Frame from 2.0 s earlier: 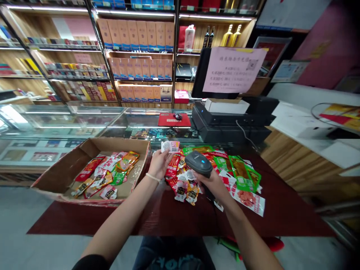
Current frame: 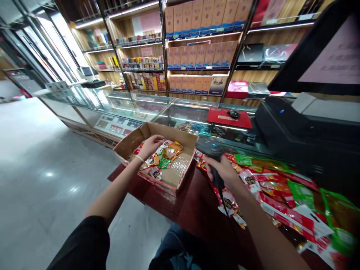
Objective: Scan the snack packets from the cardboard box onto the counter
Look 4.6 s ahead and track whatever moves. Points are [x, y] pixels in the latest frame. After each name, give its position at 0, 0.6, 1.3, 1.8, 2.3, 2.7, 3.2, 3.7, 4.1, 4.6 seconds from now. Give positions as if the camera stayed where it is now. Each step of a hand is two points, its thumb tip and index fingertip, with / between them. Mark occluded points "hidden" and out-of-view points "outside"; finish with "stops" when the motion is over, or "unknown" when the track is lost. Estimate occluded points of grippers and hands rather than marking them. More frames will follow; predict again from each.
black handheld barcode scanner: [210, 149] [191, 141] [193, 141] [204, 157] [221, 181] [249, 178] [251, 177] [215, 156] [202, 149] [213, 154]
orange snack packet: [173, 150] [176, 149] [173, 140] [173, 139] [186, 145] [197, 161] [200, 187] stops
left hand: [165, 143]/[164, 139] [173, 162]/[174, 149] [169, 140]/[167, 140] [168, 135]/[168, 137] [185, 137]/[180, 142] [205, 156]/[198, 155] [205, 157]/[202, 157] [164, 144]/[164, 141] [167, 149]/[167, 141] [170, 144]/[169, 142]
right hand: [203, 157]/[208, 166] [185, 148]/[189, 154] [188, 147]/[191, 156] [199, 166]/[202, 159] [216, 196]/[215, 186] [240, 189]/[245, 189] [244, 187]/[249, 190] [209, 166]/[216, 173] [197, 157]/[203, 162] [207, 162]/[215, 171]

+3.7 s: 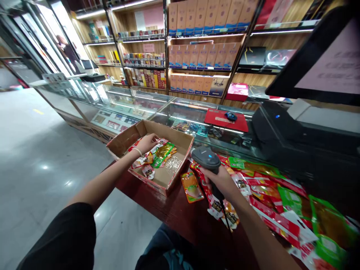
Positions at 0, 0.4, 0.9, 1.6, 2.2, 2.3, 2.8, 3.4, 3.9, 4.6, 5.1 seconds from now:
black handheld barcode scanner: [206, 158] [194, 150] [205, 156] [228, 183] [256, 192] [256, 192] [239, 183] [200, 157] [196, 157] [216, 164] [257, 186]
small pink-and-white snack packet: hidden [162, 142] [165, 141] [195, 151] [200, 180] [201, 186] [192, 188] stops
large green snack packet: [164, 154] [164, 154] [164, 154] [164, 154] [164, 154] [164, 154] [164, 154] [164, 153] [169, 151] [179, 146] [210, 171]
left hand: [158, 143]/[159, 140] [162, 148]/[162, 140] [165, 143]/[163, 141] [194, 151]/[189, 150] [202, 176]/[200, 174] [201, 181]/[202, 180] [188, 151]/[189, 152] [165, 153]/[165, 147] [162, 158]/[166, 149] [180, 145]/[179, 144] [210, 169]/[207, 167]
right hand: [200, 167]/[206, 175] [189, 158]/[195, 163] [199, 163]/[205, 172] [219, 192]/[222, 193] [244, 201]/[249, 209] [244, 201]/[249, 209] [228, 190]/[234, 204] [193, 165]/[200, 172] [190, 164]/[197, 172] [208, 172]/[214, 183] [247, 194]/[252, 198]

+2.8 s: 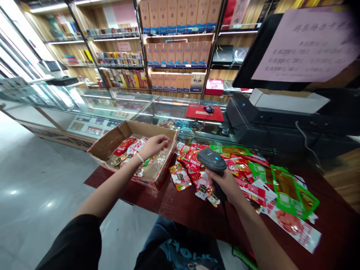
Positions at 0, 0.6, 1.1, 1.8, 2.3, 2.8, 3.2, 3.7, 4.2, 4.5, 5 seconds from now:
black handheld barcode scanner: [212, 160] [180, 145] [177, 146] [193, 148] [225, 160] [226, 166] [226, 164] [213, 155] [180, 144] [156, 139] [152, 139]
large green snack packet: [149, 149] [149, 149] [155, 147] [161, 139] [192, 157] [192, 161] [193, 163] [185, 187] stops
left hand: [169, 142]/[171, 143] [150, 149]/[149, 143] [148, 154]/[151, 145] [161, 137]/[160, 137] [190, 155]/[188, 154] [190, 157]/[189, 157] [193, 155]/[196, 153] [168, 135]/[169, 131] [127, 136]/[126, 133] [125, 139]/[123, 136] [130, 151]/[127, 142]
right hand: [204, 168]/[210, 178] [174, 153]/[181, 158] [171, 153]/[179, 159] [186, 156]/[193, 165] [218, 168]/[223, 171] [219, 174]/[225, 180] [219, 172]/[224, 176] [205, 165]/[212, 173] [175, 154]/[182, 161] [152, 148]/[159, 150] [149, 146]/[156, 149]

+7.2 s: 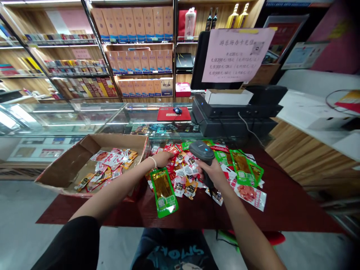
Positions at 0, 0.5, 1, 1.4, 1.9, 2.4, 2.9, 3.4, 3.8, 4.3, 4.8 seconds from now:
black handheld barcode scanner: [202, 151] [185, 147] [132, 144] [123, 147] [125, 146] [126, 146] [160, 144] [181, 154] [191, 151] [211, 154] [213, 153]
long red snack packet: [173, 151] [165, 152] stops
long white-and-red snack packet: [107, 157] [107, 157] [107, 157] [107, 157] [110, 157] [103, 145] [124, 132] [145, 138] [151, 139] [184, 147] [188, 151]
left hand: [169, 160]/[175, 158] [153, 144]/[155, 143] [99, 149]/[100, 147] [94, 158]/[98, 154] [102, 163]/[111, 154] [107, 149]/[106, 150] [129, 133]/[130, 132] [151, 141]/[149, 140] [153, 142]/[152, 140] [177, 147]/[178, 147] [177, 149]/[181, 147]
right hand: [196, 160]/[200, 167] [179, 156]/[184, 162] [128, 153]/[136, 159] [119, 155]/[128, 159] [121, 154]/[129, 158] [121, 154]/[129, 159] [154, 153]/[160, 158] [175, 163]/[182, 167] [185, 159]/[191, 165] [205, 161]/[207, 168] [205, 160]/[206, 166]

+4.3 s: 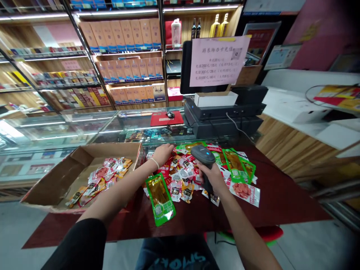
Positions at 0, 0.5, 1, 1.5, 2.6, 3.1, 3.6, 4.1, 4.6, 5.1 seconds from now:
black handheld barcode scanner: [203, 155] [204, 155] [157, 153] [110, 159] [112, 162] [131, 158] [160, 158] [187, 152] [185, 153] [135, 153]
small pink-and-white snack packet: hidden hidden hidden hidden [89, 179] [94, 168] [124, 158] [162, 157] [168, 170] hidden
left hand: [171, 151]/[172, 151] [171, 154]/[175, 151] [118, 155]/[120, 153] [86, 179]/[87, 177] [89, 185]/[93, 182] [101, 166]/[105, 164] [130, 157]/[132, 156] [162, 157]/[163, 155] [158, 155]/[158, 154] [99, 161]/[99, 159]
right hand: [197, 163]/[200, 170] [197, 162]/[199, 168] [152, 163]/[159, 169] [107, 169]/[117, 173] [110, 170]/[119, 175] [127, 168]/[134, 166] [156, 170]/[162, 168] [183, 161]/[187, 167] [180, 162]/[185, 169] [131, 164]/[139, 169]

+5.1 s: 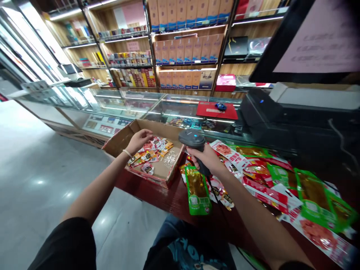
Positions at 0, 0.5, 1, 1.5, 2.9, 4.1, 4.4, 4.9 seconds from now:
black handheld barcode scanner: [192, 140] [166, 139] [166, 139] [178, 139] [286, 165] [190, 139] [170, 139] [168, 139]
small yellow-and-white snack packet: hidden hidden [152, 153] [151, 136] [231, 152] [231, 156] stops
left hand: [154, 136]/[152, 134] [147, 152]/[148, 150] [148, 160]/[149, 156] [150, 138]/[147, 139] [225, 151]/[228, 151] [159, 145]/[159, 143] [151, 152]/[151, 150] [143, 173]/[150, 165]
right hand: [187, 149]/[193, 156] [162, 147]/[169, 154] [163, 147]/[170, 154] [174, 148]/[179, 150] [274, 173]/[273, 179] [185, 149]/[190, 156] [165, 148]/[171, 152] [164, 147]/[170, 154]

